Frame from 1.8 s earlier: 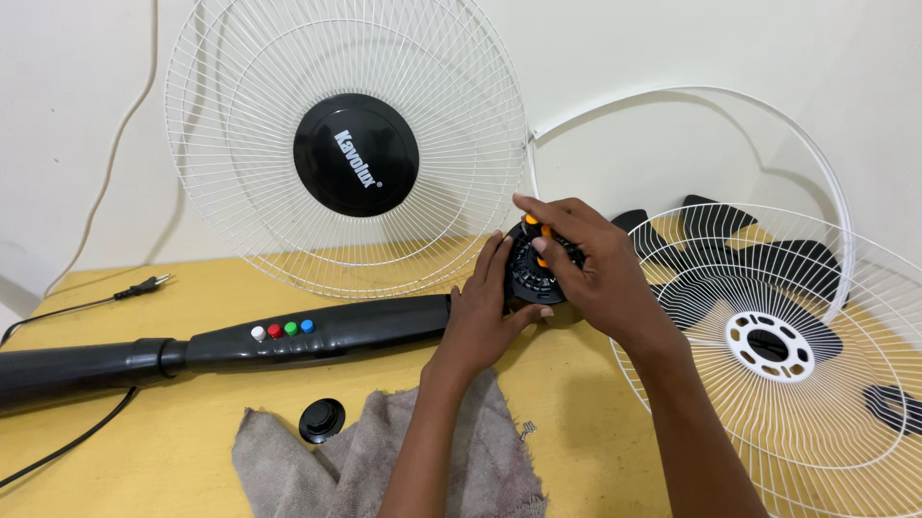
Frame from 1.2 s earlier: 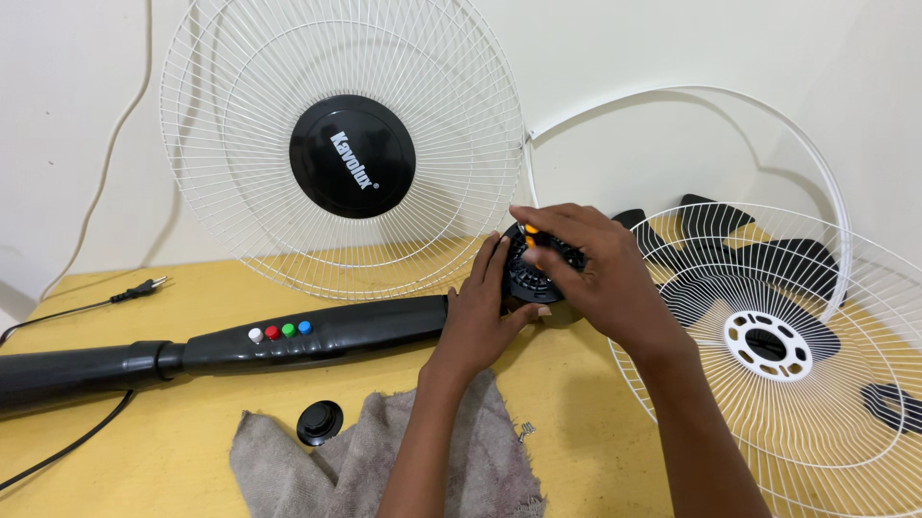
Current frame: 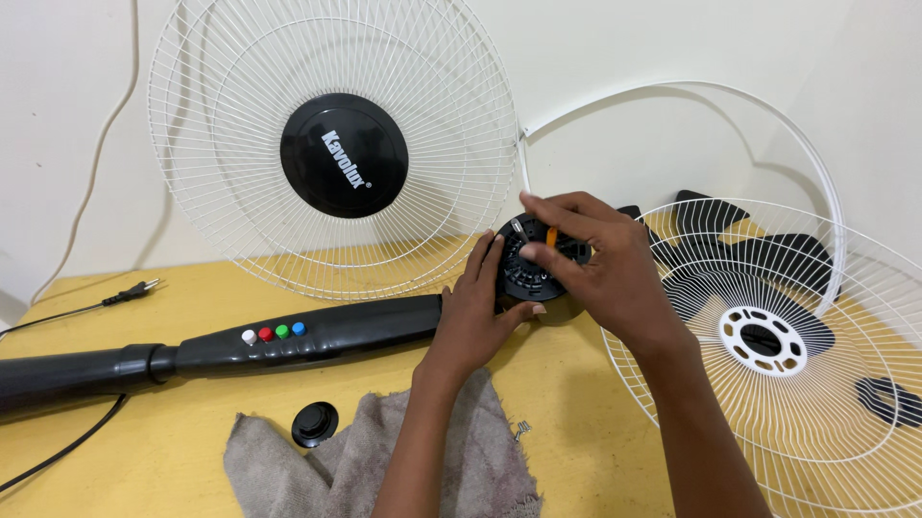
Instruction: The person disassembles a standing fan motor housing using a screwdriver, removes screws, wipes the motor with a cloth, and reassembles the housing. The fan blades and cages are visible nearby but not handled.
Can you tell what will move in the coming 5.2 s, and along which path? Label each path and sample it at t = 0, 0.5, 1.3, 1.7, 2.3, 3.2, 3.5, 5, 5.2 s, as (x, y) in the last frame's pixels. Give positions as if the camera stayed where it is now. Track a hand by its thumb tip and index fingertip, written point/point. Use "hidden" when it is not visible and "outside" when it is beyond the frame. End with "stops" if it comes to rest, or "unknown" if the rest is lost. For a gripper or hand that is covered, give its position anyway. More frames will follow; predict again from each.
orange and black screwdriver: (552, 239) (549, 246) (532, 241) (542, 239) (547, 241) (549, 243) (533, 233) (540, 245) (548, 238)
left hand: (544, 311)/(496, 237) (544, 316)/(497, 241) (546, 317)/(499, 241) (546, 318)/(498, 242) (545, 318)/(497, 243) (544, 316)/(497, 242) (544, 317)/(497, 240) (540, 319)/(532, 274) (543, 318)/(532, 272)
right hand: (527, 254)/(522, 197) (528, 245)/(525, 209) (531, 240)/(524, 212) (536, 244)/(531, 208) (531, 240)/(534, 210) (555, 233)/(533, 212) (523, 245)/(526, 210) (538, 249)/(523, 205) (521, 259)/(520, 209)

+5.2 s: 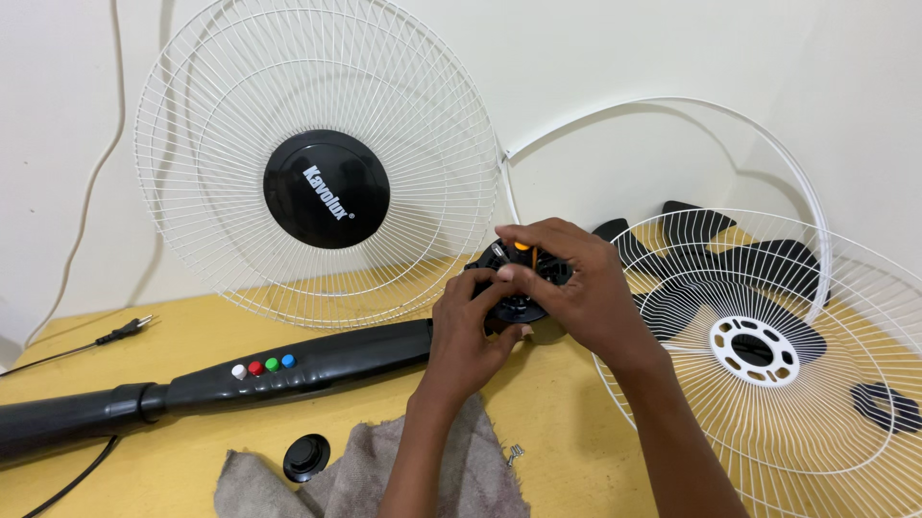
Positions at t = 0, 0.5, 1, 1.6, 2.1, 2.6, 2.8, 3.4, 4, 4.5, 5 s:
orange and black screwdriver: (526, 256) (523, 258) (500, 262) (524, 253) (527, 261) (512, 264) (518, 258) (517, 257) (520, 259) (519, 258) (514, 272)
left hand: (529, 333)/(516, 288) (526, 333)/(516, 291) (526, 331)/(507, 277) (525, 332)/(513, 285) (525, 333)/(515, 291) (526, 332)/(510, 284) (524, 329)/(506, 275) (516, 291)/(513, 266) (516, 283)/(517, 262) (523, 285)/(516, 260) (526, 291)/(507, 254)
right hand: (501, 278)/(497, 229) (521, 252)/(512, 227) (499, 273)/(488, 245) (501, 271)/(510, 228) (524, 263)/(511, 221) (520, 258)/(488, 224) (504, 271)/(499, 239) (525, 253)/(496, 214) (520, 259)/(497, 227) (515, 270)/(499, 230) (503, 298)/(516, 263)

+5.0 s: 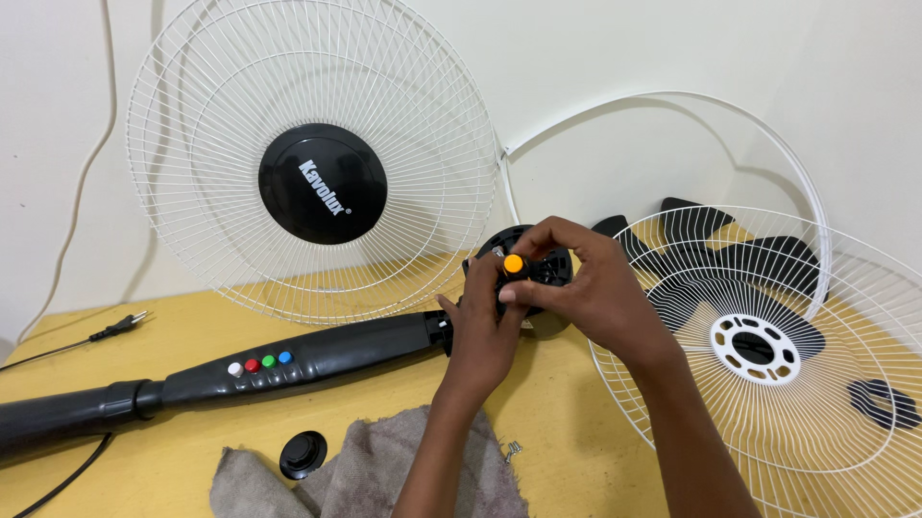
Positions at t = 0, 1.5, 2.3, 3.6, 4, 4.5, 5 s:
orange and black screwdriver: (514, 270) (517, 258) (512, 259) (555, 233) (597, 260) (580, 269) (580, 269)
left hand: (526, 290)/(506, 251) (526, 290)/(509, 262) (525, 289)/(509, 255) (534, 326)/(522, 254) (536, 328)/(520, 287) (526, 303)/(521, 296) (520, 303)/(521, 294)
right hand: (504, 297)/(517, 262) (515, 275)/(510, 236) (505, 278)/(507, 241) (547, 237)/(564, 184) (554, 262)/(571, 243) (544, 275)/(554, 248) (542, 280)/(559, 248)

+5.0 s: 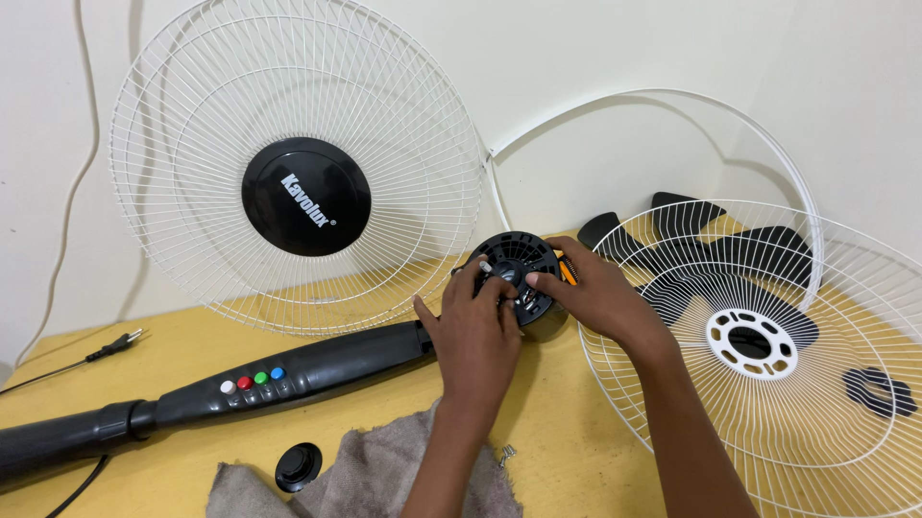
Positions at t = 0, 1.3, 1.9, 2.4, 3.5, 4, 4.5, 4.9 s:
orange and black screwdriver: (566, 269) hidden hidden (567, 273) (522, 232) hidden hidden hidden
black fan stand with motor housing: (303, 371) (297, 388) (285, 374) (269, 361) (273, 390) (272, 394) (274, 392) (287, 393)
left hand: (507, 305)/(507, 297) (432, 372)/(426, 334) (419, 318)/(417, 294) (412, 295)/(406, 269) (431, 353)/(419, 312) (435, 357)/(419, 315) (437, 363)/(423, 321) (436, 369)/(433, 330)
right hand: (527, 281)/(545, 248) (529, 284)/(586, 343) (517, 296)/(566, 289) (516, 289)/(545, 259) (508, 245)/(515, 245) (492, 301)/(491, 298) (492, 292)/(500, 289) (486, 311)/(495, 303)

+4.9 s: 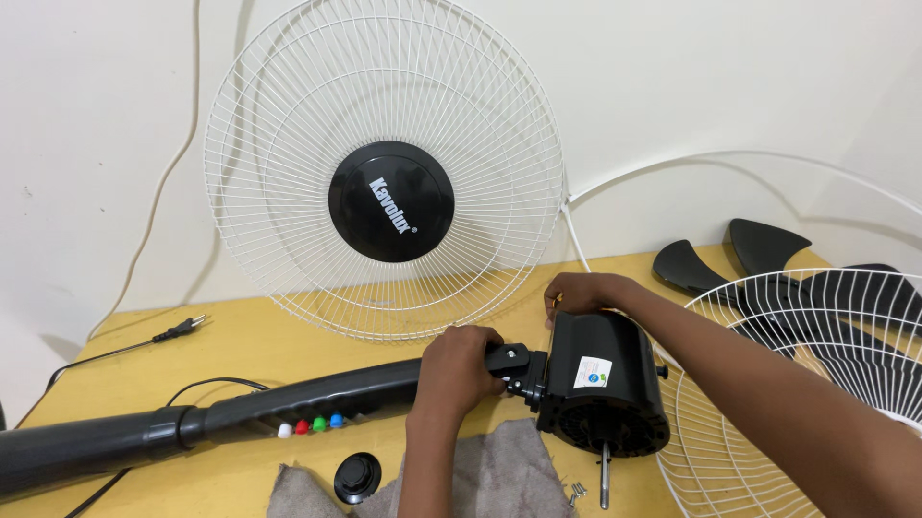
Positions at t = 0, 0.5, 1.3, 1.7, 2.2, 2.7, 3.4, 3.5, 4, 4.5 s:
black fan stand with motor housing: (349, 394) (351, 390) (349, 397) (351, 399) (343, 414) (345, 403) (318, 375) (316, 369) (308, 359) (319, 346)
left hand: (499, 389)/(498, 346) (498, 389)/(501, 351) (505, 400)/(502, 356) (508, 411)/(500, 365) (501, 417)/(496, 363) (506, 402)/(503, 350) (479, 330)/(480, 286) (475, 320)/(478, 280) (463, 286)/(459, 266) (471, 290)/(477, 272)
right hand: (547, 329)/(556, 321) (622, 382)/(594, 301) (617, 339)/(598, 326) (579, 272)/(583, 298) (581, 322)/(569, 313) (597, 329)/(585, 324) (597, 319)/(591, 313) (592, 322)/(589, 319) (570, 303)/(560, 297) (566, 330)/(560, 324)

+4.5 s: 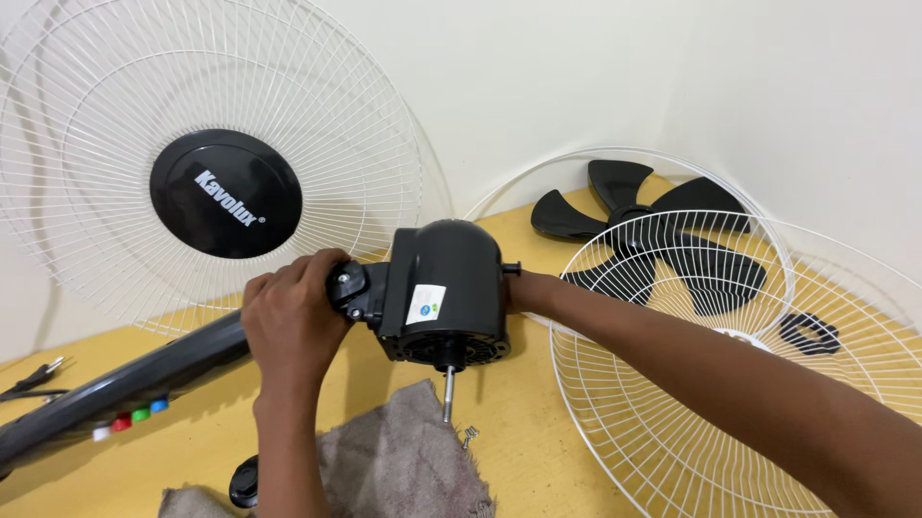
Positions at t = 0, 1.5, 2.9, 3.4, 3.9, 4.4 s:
black fan stand with motor housing: (166, 370) (227, 367) (245, 396) (240, 394) (243, 400) (246, 401)
gray cloth: (375, 463) (375, 463) (375, 463) (375, 463) outside (450, 308)
left hand: (343, 280)/(343, 260) (371, 339)/(380, 296) (394, 380)/(401, 337) (395, 378)/(397, 335) (396, 395)/(403, 337) (403, 373)/(401, 337)
right hand: (479, 303)/(474, 298) (473, 334)/(457, 274) (495, 247)/(493, 234) (445, 166)/(458, 174) (391, 487)/(399, 470) (510, 161)/(481, 133)

